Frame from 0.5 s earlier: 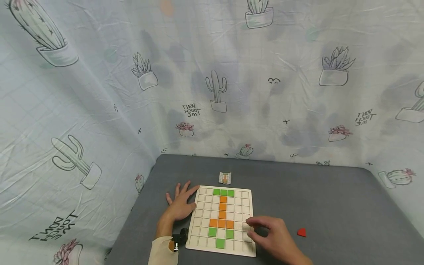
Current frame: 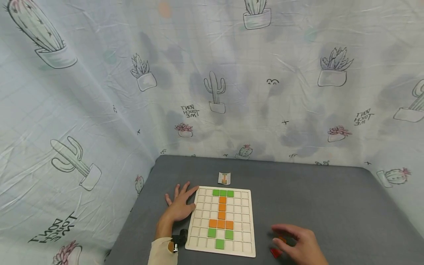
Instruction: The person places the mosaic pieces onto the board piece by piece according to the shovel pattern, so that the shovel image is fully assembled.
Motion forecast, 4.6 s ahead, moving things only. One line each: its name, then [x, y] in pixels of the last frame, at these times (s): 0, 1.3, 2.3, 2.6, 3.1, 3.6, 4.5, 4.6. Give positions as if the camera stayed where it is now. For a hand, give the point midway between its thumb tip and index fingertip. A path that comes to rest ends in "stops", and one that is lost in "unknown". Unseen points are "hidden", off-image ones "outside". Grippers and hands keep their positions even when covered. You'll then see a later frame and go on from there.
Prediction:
orange square tile: [282, 240] [282, 240] [281, 240] [280, 234] [265, 229] [251, 220] [232, 219] [230, 221]
right hand: [270, 237] [282, 243] [281, 244] [280, 239] [265, 231] [251, 222] [231, 221] [230, 223]

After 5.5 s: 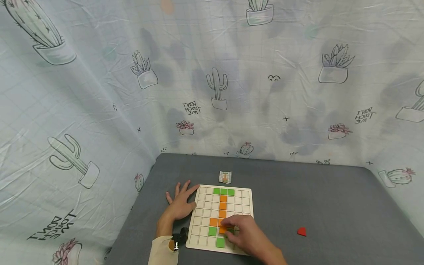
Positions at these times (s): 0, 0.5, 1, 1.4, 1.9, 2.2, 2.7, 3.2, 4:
right hand: [220, 233] [218, 236] [217, 236] [217, 235] [218, 234] [220, 235] [237, 236] [268, 238] [302, 239]

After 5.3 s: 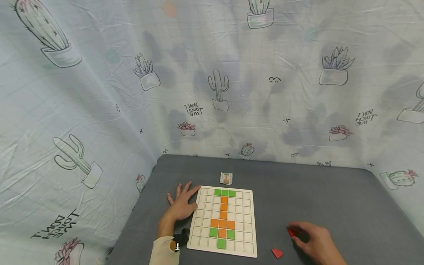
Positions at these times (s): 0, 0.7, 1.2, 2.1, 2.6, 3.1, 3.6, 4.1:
red quarter-circle tile: [291, 233] [277, 227] [257, 221] [222, 232] [215, 240] stops
right hand: [289, 238] [275, 230] [256, 224] [219, 235] [210, 245] [208, 248] [206, 246] [212, 244]

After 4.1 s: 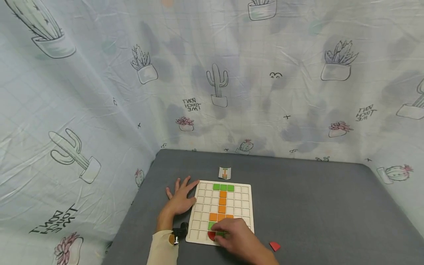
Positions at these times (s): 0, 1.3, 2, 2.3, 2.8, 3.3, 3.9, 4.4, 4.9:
right hand: [211, 238] [275, 245] [275, 251] [272, 255] [263, 248] [268, 253] [268, 257] stops

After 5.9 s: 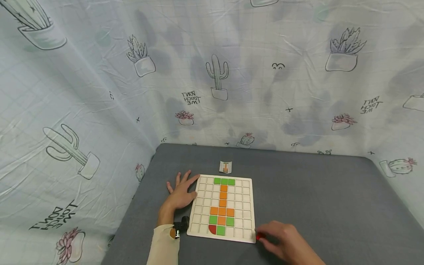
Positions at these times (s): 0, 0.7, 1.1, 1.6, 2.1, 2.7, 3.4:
red quarter-circle tile: [258, 236] [236, 228] [230, 231] stops
right hand: [255, 241] [231, 232] [225, 236] [224, 236] [221, 235] [220, 234] [228, 230]

